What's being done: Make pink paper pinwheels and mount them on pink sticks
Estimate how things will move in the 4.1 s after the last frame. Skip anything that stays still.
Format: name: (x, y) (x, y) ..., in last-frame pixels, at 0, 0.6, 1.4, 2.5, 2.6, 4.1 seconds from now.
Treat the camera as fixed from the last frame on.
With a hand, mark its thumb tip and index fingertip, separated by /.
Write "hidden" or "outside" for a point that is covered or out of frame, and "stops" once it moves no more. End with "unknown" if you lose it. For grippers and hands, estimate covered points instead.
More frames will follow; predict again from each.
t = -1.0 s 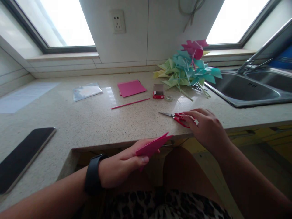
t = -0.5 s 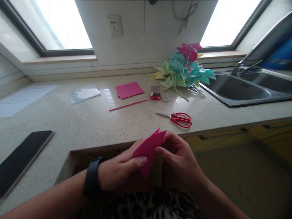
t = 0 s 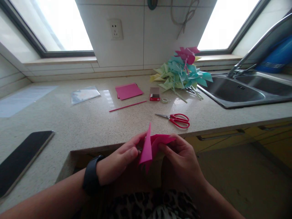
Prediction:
pink paper square with diagonal cuts: (151, 146) (153, 144) (156, 146) (154, 148) (155, 148) (151, 137)
left hand: (139, 149)/(152, 133) (145, 145)/(147, 141) (145, 145)/(146, 143) (144, 146)/(146, 146) (144, 146)/(146, 147) (137, 142)/(145, 138)
right hand: (159, 145)/(160, 143) (169, 143)/(171, 143) (169, 139)/(172, 139) (174, 139)/(169, 141) (173, 140)/(168, 143) (161, 145)/(165, 132)

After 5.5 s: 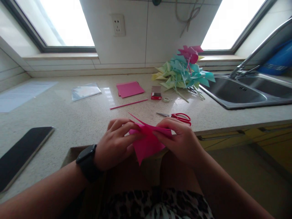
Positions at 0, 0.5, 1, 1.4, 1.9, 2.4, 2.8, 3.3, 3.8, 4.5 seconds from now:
red-handled scissors: (174, 116) (174, 116) (174, 116) (174, 116) (174, 116) (174, 116) (174, 116) (174, 116) (174, 118) (170, 128)
pink paper square with diagonal cuts: (147, 139) (152, 140) (155, 157) (153, 144) (151, 143) (154, 151) (152, 150) (144, 140) (135, 136) (134, 140)
left hand: (137, 139)/(145, 137) (113, 113)/(127, 114) (146, 151)/(150, 145) (145, 145)/(154, 138) (141, 147)/(151, 139) (146, 149)/(153, 143) (150, 147)/(155, 146) (142, 137)/(141, 124) (142, 135)/(143, 136) (145, 139)/(145, 141)
right hand: (154, 131)/(156, 133) (164, 146)/(156, 145) (174, 160)/(163, 157) (184, 156)/(160, 138) (163, 139)/(165, 138) (158, 147)/(155, 144) (156, 141)/(156, 144) (155, 128)/(156, 136) (175, 117)/(176, 116) (168, 136)/(167, 133)

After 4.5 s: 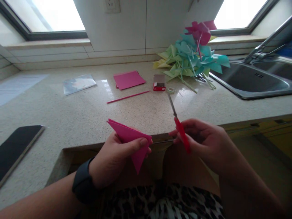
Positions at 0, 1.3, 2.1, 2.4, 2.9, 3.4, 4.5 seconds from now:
red-handled scissors: (178, 125) (157, 150) (158, 150) (158, 150) (158, 150) (158, 150) (170, 133)
pink paper square with diagonal cuts: (135, 141) (129, 138) (130, 137) stops
left hand: (148, 139)/(147, 140) (145, 136)/(141, 138) (146, 136)/(141, 137) (146, 136)/(141, 136) (145, 135)/(142, 136) (146, 135)/(141, 136) (144, 131)/(144, 132)
right hand: (175, 134)/(174, 130) (151, 158)/(161, 157) (151, 158)/(161, 156) (151, 158)/(161, 156) (151, 158)/(160, 156) (151, 157)/(161, 157) (164, 139)/(174, 142)

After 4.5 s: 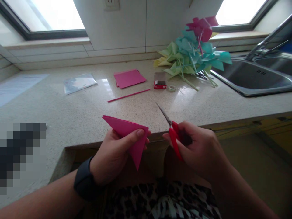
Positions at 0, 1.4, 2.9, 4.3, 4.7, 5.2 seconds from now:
red-handled scissors: (172, 130) (187, 107) stops
pink paper square with diagonal cuts: (130, 133) (147, 131) (152, 141) (155, 138) (152, 123) (148, 114)
left hand: (146, 129)/(145, 130) (149, 136)/(145, 117) (141, 126)/(140, 133) (144, 129)/(146, 116) (134, 117)/(124, 103) (145, 141)/(151, 128)
right hand: (165, 137)/(176, 140) (157, 140)/(156, 141) (173, 133)/(168, 132) (174, 129)/(171, 125) (172, 121)/(170, 120) (161, 117)/(157, 113)

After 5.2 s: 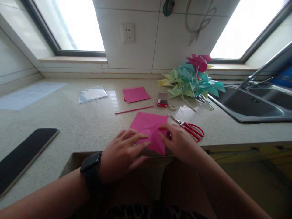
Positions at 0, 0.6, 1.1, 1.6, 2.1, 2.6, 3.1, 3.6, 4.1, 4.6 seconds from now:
pink paper square with diagonal cuts: (150, 130) (151, 131) (146, 127) (147, 124) (145, 123) (145, 122) (145, 122) (144, 123) stops
left hand: (146, 156)/(152, 144) (146, 153)/(149, 149) (142, 143)/(146, 139) (146, 141)/(146, 137) (143, 136)/(141, 137) (142, 133)/(135, 132) (140, 128)/(139, 139) (144, 135)/(143, 143) (145, 137)/(142, 144) (146, 138)/(144, 146)
right hand: (161, 133)/(158, 129) (162, 143)/(158, 141) (151, 144)/(148, 140) (146, 138)/(144, 139) (144, 136)/(147, 136) (143, 133)/(147, 136) (144, 134)/(148, 137) (142, 136)/(147, 138) (144, 137)/(147, 139) (145, 137)/(148, 139)

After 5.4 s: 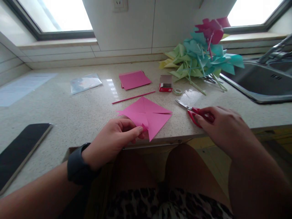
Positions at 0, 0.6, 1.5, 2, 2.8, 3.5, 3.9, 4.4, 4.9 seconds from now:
red-handled scissors: (194, 112) (189, 138) (157, 126) (157, 125) (175, 159) (173, 157) stops
left hand: (147, 128)/(144, 136) (146, 126)/(145, 135) (149, 134)/(149, 135) (150, 135)/(149, 140) (147, 129)/(147, 136) stops
right hand: (195, 115)/(198, 113) (190, 142)/(186, 137) (145, 138)/(145, 135) (145, 136)/(148, 136) (165, 173)/(179, 175) (163, 170)/(176, 174) (163, 169)/(177, 173) (164, 170)/(177, 174) (164, 168)/(174, 173)

